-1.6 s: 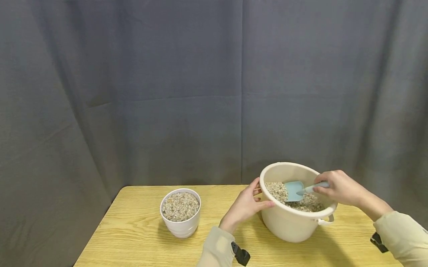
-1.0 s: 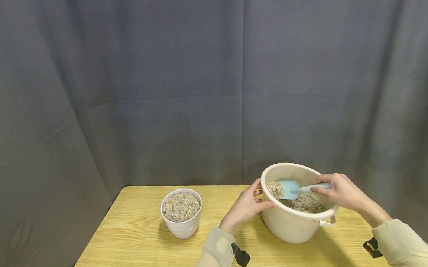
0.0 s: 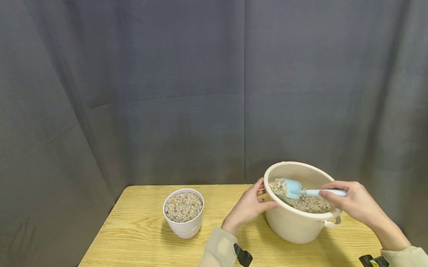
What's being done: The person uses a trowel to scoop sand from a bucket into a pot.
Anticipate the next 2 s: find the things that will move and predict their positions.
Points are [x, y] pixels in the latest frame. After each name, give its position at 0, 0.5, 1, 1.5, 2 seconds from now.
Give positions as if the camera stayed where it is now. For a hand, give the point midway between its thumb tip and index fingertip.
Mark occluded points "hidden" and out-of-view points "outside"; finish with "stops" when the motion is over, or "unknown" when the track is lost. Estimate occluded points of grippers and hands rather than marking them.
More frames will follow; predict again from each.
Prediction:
light blue plastic trowel: [306, 192] [315, 191] [318, 189] [317, 182] [300, 179]
left hand: [270, 185] [270, 185] [270, 185] [253, 185] [218, 188]
right hand: [314, 189] [326, 190] [330, 187] [329, 183] [312, 178]

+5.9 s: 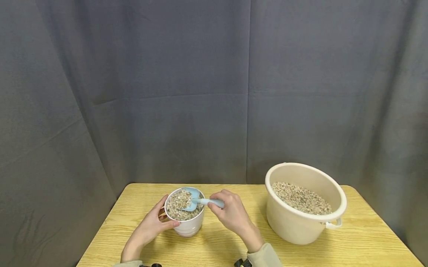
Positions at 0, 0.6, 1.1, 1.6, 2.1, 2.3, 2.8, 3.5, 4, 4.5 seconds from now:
light blue plastic trowel: [199, 200] [199, 199] [200, 199] [201, 198] [202, 196] [203, 195] [203, 193] [204, 190] stops

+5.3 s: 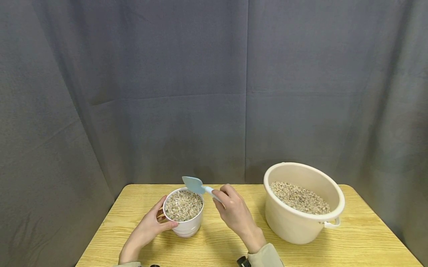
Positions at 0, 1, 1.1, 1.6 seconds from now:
light blue plastic trowel: [204, 188] [210, 184] [211, 184] [224, 179]
right hand: [214, 192] [221, 188] [222, 187] [234, 183]

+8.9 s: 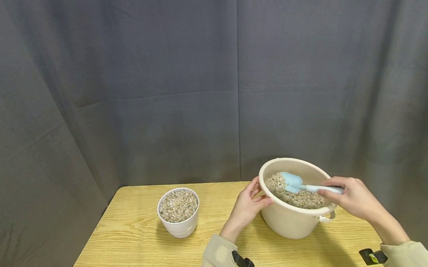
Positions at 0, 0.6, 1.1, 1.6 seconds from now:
left hand: [264, 183] [264, 183] [255, 185] [230, 190]

